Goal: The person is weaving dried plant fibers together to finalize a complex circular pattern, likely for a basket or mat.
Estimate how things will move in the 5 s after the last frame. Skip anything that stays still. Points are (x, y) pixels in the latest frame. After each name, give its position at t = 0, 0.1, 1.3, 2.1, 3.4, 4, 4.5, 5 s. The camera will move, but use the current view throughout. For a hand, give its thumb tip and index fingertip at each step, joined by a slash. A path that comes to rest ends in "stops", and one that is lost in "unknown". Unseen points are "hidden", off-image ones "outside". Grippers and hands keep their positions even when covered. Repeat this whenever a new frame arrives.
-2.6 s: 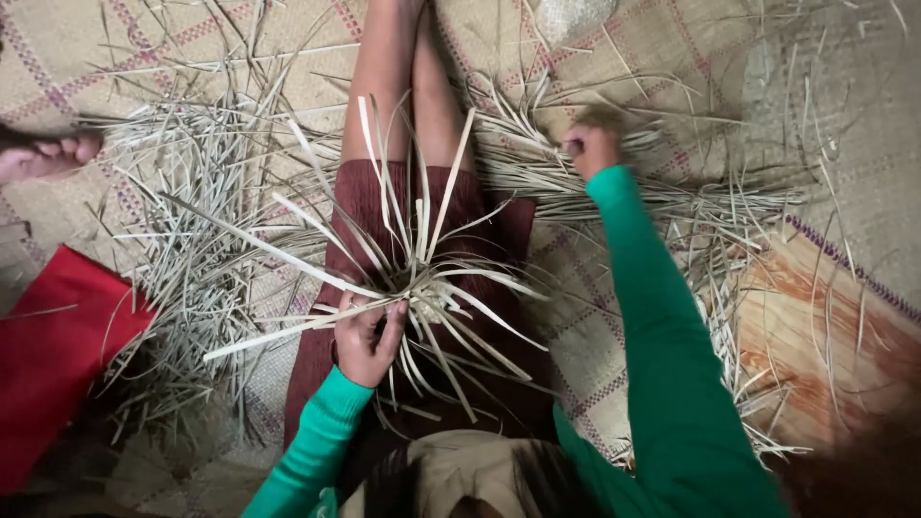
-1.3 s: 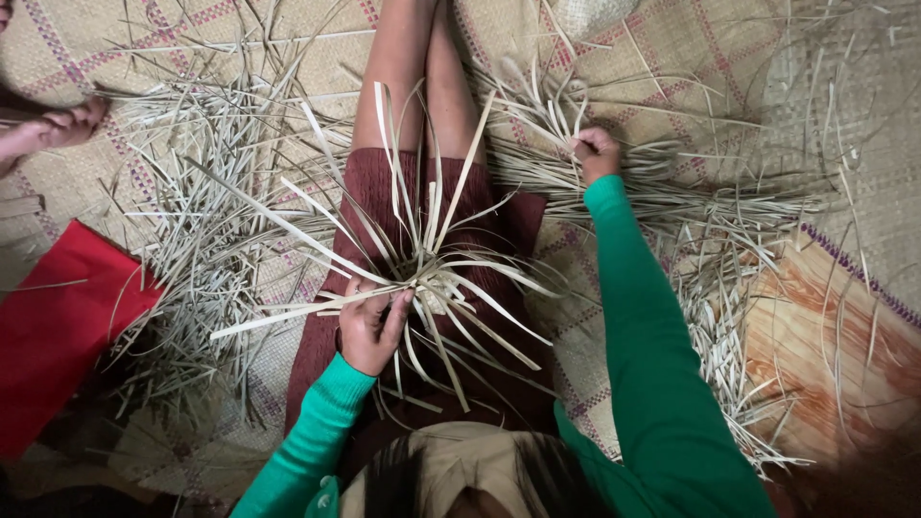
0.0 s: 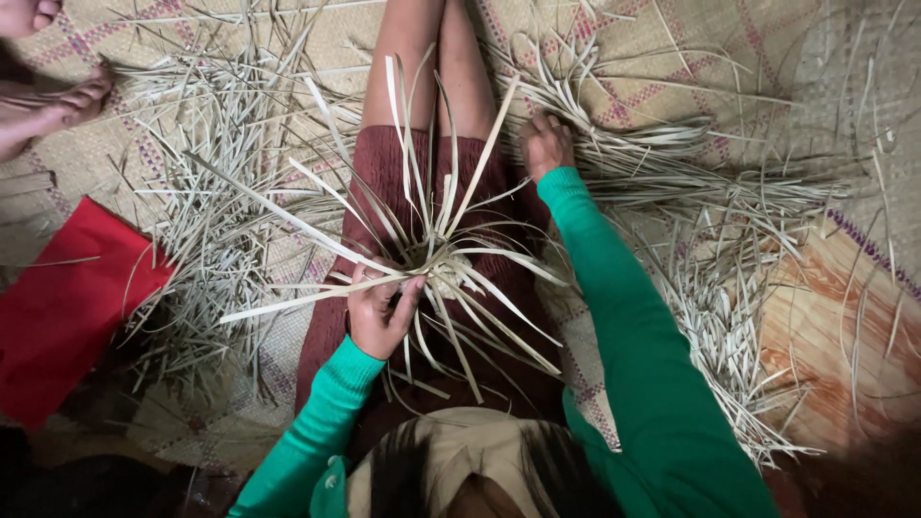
small woven fiber piece with radiating strands: (446, 273) (446, 273) (467, 259) (452, 258) (465, 254) stops
long dried fiber strip: hidden hidden outside hidden (462, 280) (445, 309) (508, 207) (527, 222)
left hand: (421, 278)/(415, 283) (422, 278)/(414, 284) (449, 268)/(442, 268) (474, 324)/(462, 310) (325, 290)/(345, 276) (445, 273)/(461, 275) (443, 267)/(453, 276) (370, 302)/(377, 307)
right hand: (518, 141)/(523, 137) (519, 138)/(524, 134) outside (493, 295)/(485, 300) (582, 302)/(577, 293) (524, 255)/(527, 253) (638, 89)/(633, 72) (848, 115)/(845, 130)

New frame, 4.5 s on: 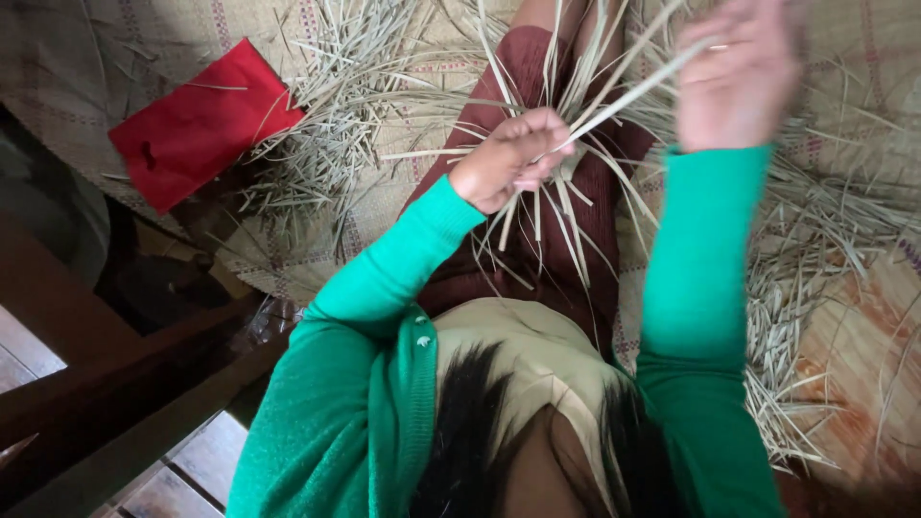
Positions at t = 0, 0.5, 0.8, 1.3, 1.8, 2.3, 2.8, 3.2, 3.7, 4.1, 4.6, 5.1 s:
long dried fiber strip: (633, 92) (643, 113) (636, 137) (509, 131) (501, 187) (514, 127) (558, 127) (617, 81) (738, 152) (747, 158) (760, 172) (704, 173)
left hand: (559, 139)/(566, 147) (487, 156)/(495, 158) (435, 151)/(453, 148) (509, 106)/(521, 126) (497, 209)/(480, 251) (412, 116)/(414, 154) (406, 73)/(434, 76) outside (597, 191)/(599, 186) (608, 195)/(615, 218) (609, 213)/(623, 218) (564, 211)/(571, 212)
right hand: (775, 4)/outside outside outside (532, 152)/(522, 160) (528, 181)/(507, 165) (635, 130)/(622, 128) (694, 179)/(683, 171) (714, 198)/(713, 203) (892, 151)/outside (904, 131)/(920, 99) (890, 146)/(897, 120) (893, 154)/(874, 153)

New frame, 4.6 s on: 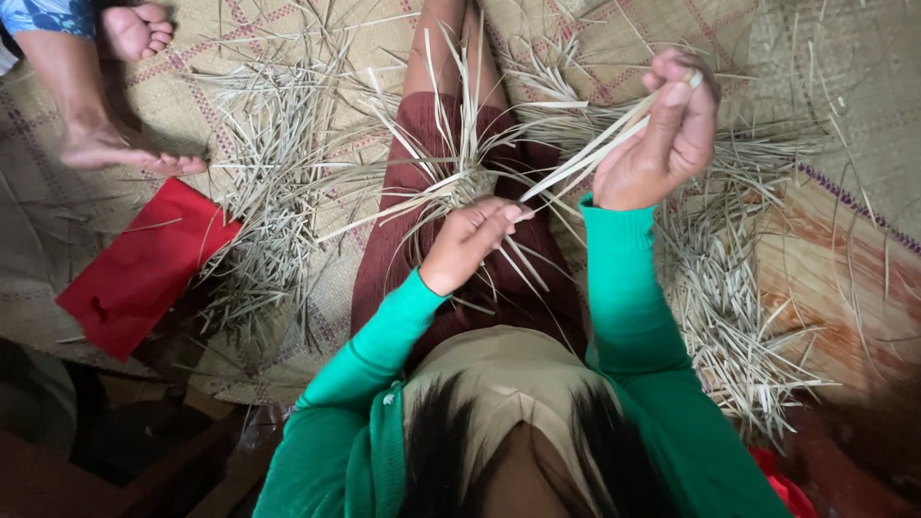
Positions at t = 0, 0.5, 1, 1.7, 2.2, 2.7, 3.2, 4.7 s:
long dried fiber strip: (604, 141) (564, 156) (530, 172) (508, 168) (491, 172) (619, 188) (540, 191) hidden
left hand: (510, 216)/(527, 216) (469, 228)/(476, 227) (437, 228)/(445, 231) (418, 208)/(420, 188) (387, 173)/(387, 151) (408, 170)/(418, 138) (426, 149)/(438, 136) (516, 292)/(508, 300)
right hand: (675, 89)/(668, 68) (695, 91)/(682, 96) (634, 125)/(630, 105) (641, 128)/(639, 113) (623, 159)/(627, 157) (674, 185)/(696, 175) (560, 193)/(564, 190) (543, 219)/(535, 217)

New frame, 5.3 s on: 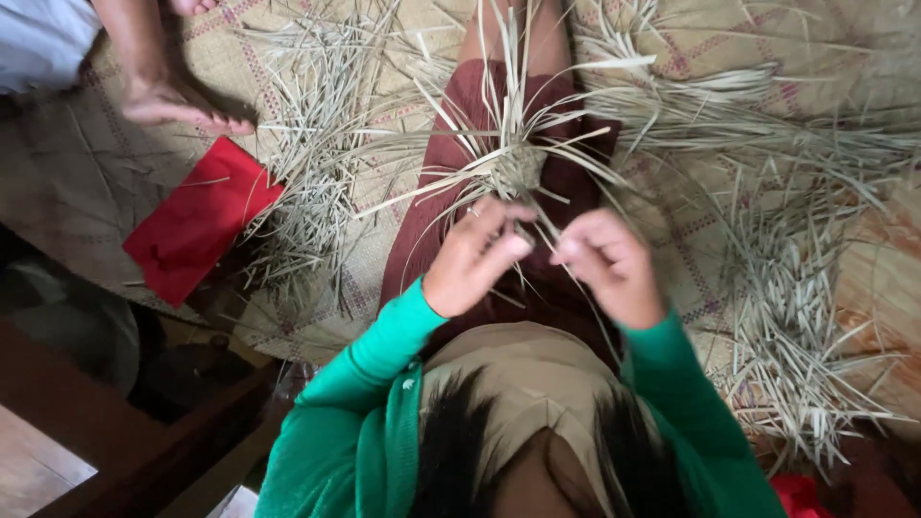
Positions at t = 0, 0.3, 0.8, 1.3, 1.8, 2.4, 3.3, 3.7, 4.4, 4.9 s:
small woven fiber piece with radiating strands: (517, 168) (517, 168) (517, 168) (517, 168) (517, 168) (517, 168) (529, 175) (533, 173) (533, 180) (526, 182)
long dried fiber strip: (547, 242) (525, 229) (501, 236) hidden hidden hidden hidden hidden hidden hidden
left hand: (518, 238)/(532, 215) (472, 235)/(522, 165) (485, 201)/(521, 158) (535, 252)/(544, 256) (555, 266)/(548, 228) (484, 138)/(499, 127) (521, 179)/(518, 167) (522, 174)/(516, 165) (525, 167)/(522, 165) (515, 170)/(518, 169)
right hand: (569, 236)/(564, 233) (543, 230)/(540, 204) (519, 226)/(510, 221) (552, 248)/(547, 238) (553, 235)/(552, 238) (651, 81)/(652, 84) (549, 186)/(551, 153) (557, 186)/(547, 170) (554, 184)/(541, 179) (554, 183)/(535, 175)

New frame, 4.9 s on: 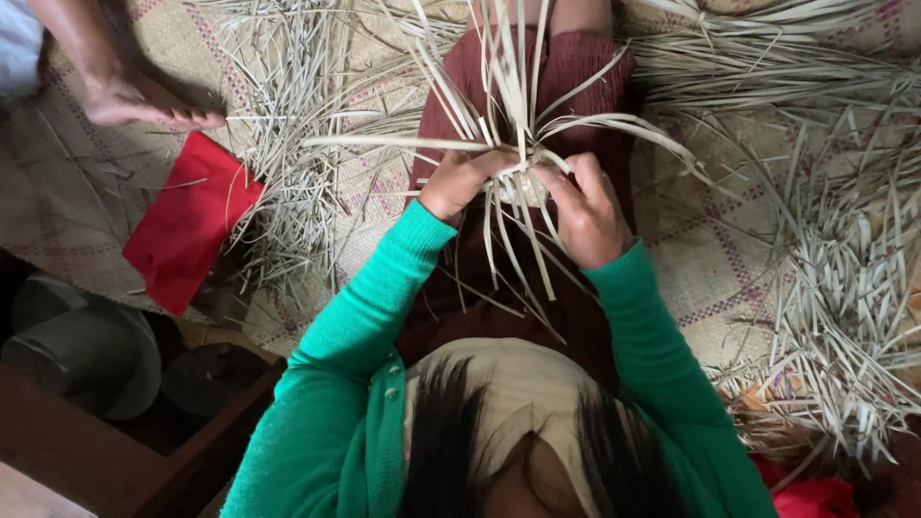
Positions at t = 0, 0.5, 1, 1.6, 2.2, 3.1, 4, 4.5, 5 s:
left hand: (513, 161)/(518, 158) (518, 163)/(519, 157) (520, 167)/(517, 154) (526, 165)/(520, 155) (533, 174)/(524, 158) (530, 174)/(526, 167) (533, 179)/(527, 158) (533, 175)/(518, 147) (540, 178)/(529, 170)
right hand: (557, 177)/(535, 169) (540, 175)/(529, 167) (533, 180)/(527, 170) (544, 177)/(530, 166) (538, 161)/(529, 160) (538, 163)/(540, 160) (648, 28)/(653, 31) outside (560, 166)/(568, 140)

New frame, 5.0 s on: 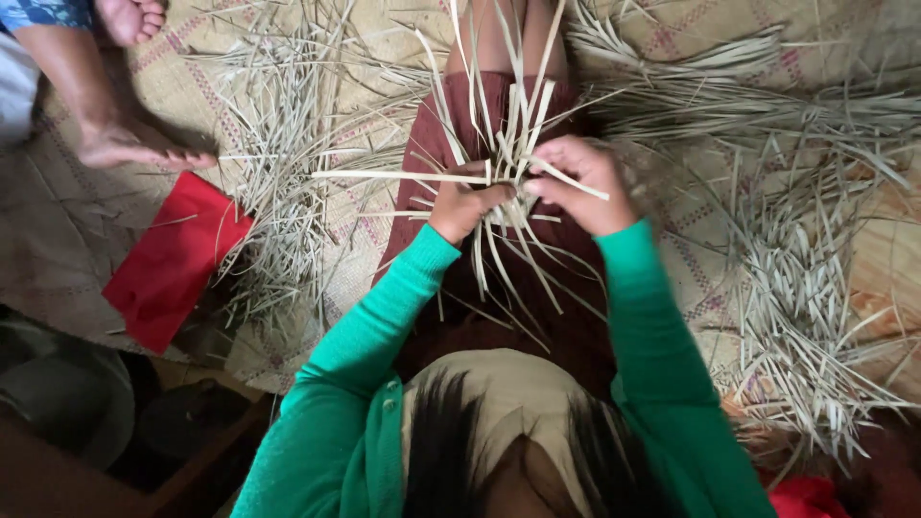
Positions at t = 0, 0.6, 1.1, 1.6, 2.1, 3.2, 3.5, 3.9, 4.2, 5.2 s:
small woven fiber piece with radiating strands: (512, 201) (499, 204) (503, 197) (497, 200) (481, 198) (498, 199) (491, 195) (463, 198) stops
flat pale fiber strip: hidden hidden hidden hidden hidden hidden hidden (431, 166) (480, 207) (545, 170)
left hand: (517, 194)/(507, 187) (512, 186)/(501, 181) (511, 189)/(505, 179) (509, 181)/(503, 169) (416, 125)/(421, 118) (494, 195)/(508, 169) (489, 199)/(482, 128) (370, 189)/(380, 110) (431, 217)/(437, 128) (390, 186)/(419, 192)
right hand: (534, 183)/(540, 159) (514, 207)/(512, 209) (550, 192)/(526, 190) (515, 187)/(516, 178) (508, 185)/(496, 171) (508, 167)/(508, 166) (522, 170)/(514, 164) (545, 172)/(542, 159) (499, 224)/(492, 198) (679, 167)/(706, 130)

